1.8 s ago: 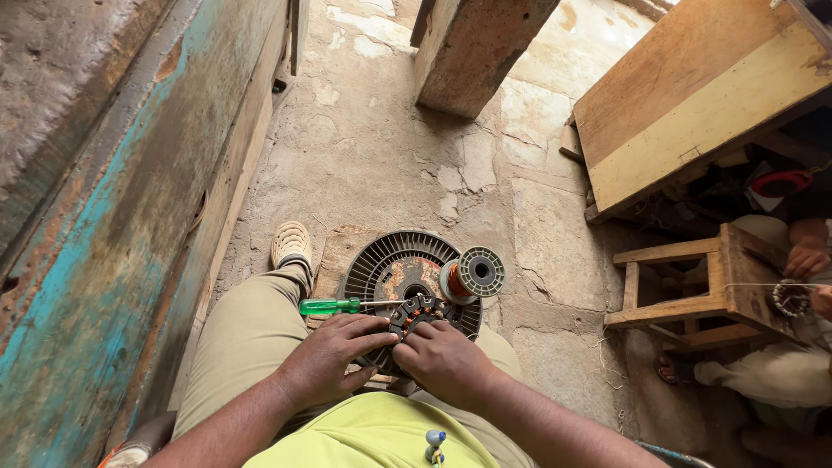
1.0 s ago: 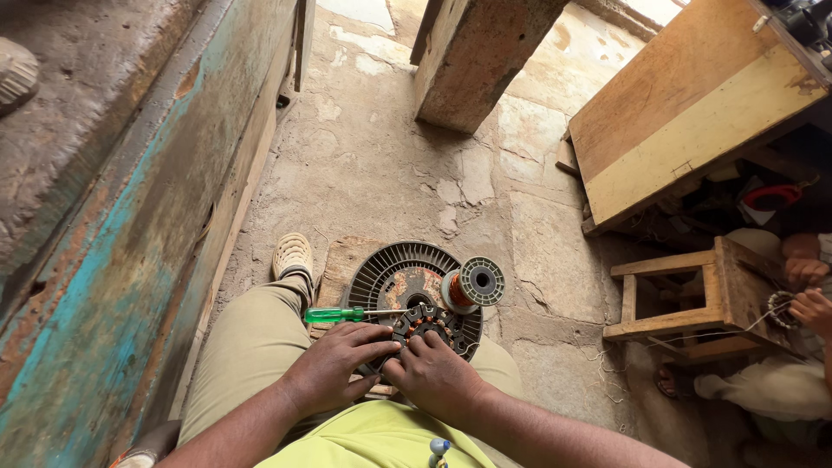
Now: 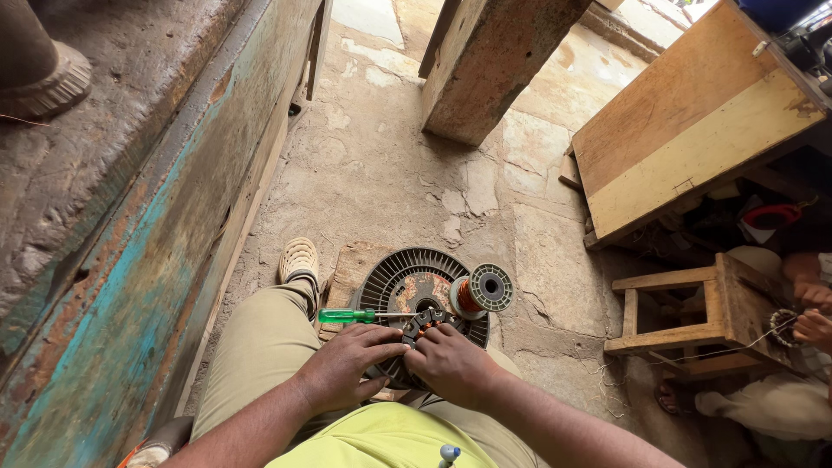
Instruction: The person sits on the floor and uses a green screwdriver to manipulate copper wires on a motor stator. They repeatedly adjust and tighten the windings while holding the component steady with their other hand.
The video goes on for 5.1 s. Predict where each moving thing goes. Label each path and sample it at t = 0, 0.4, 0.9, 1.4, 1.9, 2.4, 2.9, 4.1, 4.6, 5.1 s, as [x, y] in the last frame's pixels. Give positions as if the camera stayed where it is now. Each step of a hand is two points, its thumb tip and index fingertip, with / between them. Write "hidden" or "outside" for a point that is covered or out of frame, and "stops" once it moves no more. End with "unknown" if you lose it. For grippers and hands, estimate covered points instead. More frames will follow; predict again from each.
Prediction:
thin white binding string: [428, 321] [442, 360] [426, 360] [430, 362] [430, 367] [424, 366] [438, 369] [469, 359] [429, 362] [427, 364]
right hand: [421, 371]/[421, 362] [447, 352]/[448, 338] [436, 361]/[428, 351] [436, 364]/[435, 348] [428, 373]/[437, 341] [425, 371]/[433, 357] [445, 376]/[451, 361] [611, 340]/[653, 307] [434, 373]/[428, 350] [436, 364]/[436, 356]

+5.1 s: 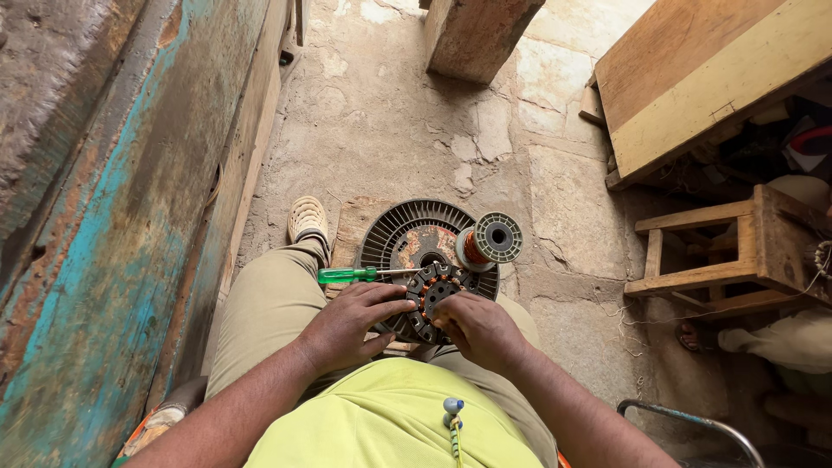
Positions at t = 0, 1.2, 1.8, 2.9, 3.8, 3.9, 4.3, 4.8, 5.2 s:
thin white binding string: [433, 322] [427, 320] [431, 323] [434, 324] [448, 330] [446, 329] [441, 324] [451, 318] [438, 326]
left hand: [391, 339]/[415, 303] [390, 338]/[413, 302] [390, 338]/[414, 301] [388, 340]/[412, 304] [393, 343]/[418, 308] [394, 343]/[418, 308] [410, 332]/[417, 305] [445, 334]/[462, 307] [447, 339]/[455, 317]

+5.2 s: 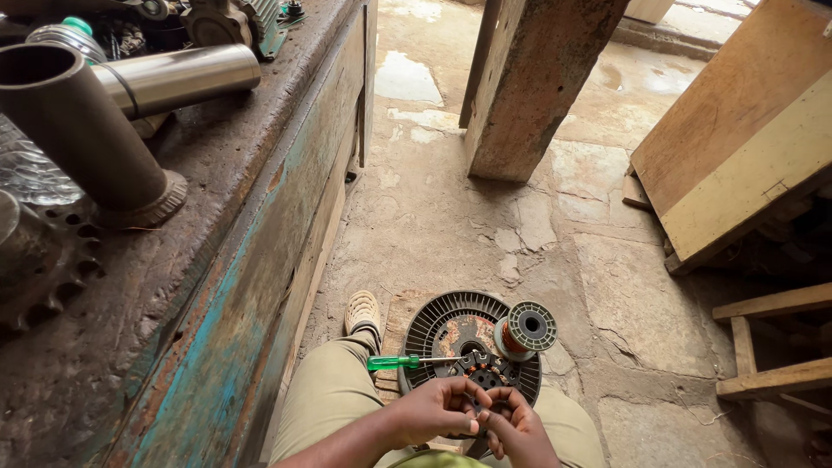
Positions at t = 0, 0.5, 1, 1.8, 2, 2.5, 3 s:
thin white binding string: [476, 415] [440, 378] [445, 385] [455, 398] [425, 369] [479, 415] [450, 374]
left hand: [480, 426]/[490, 404] [349, 277]/[343, 239] [426, 377]/[427, 347] [447, 408]/[451, 381] [471, 429]/[486, 390] [482, 424]/[476, 412] [410, 323]/[410, 314]
right hand: [486, 410]/[487, 396] [481, 422]/[478, 401] [486, 426]/[485, 413] [487, 423]/[490, 412] [485, 417]/[492, 405] [485, 411]/[496, 401] [502, 413]/[509, 404]

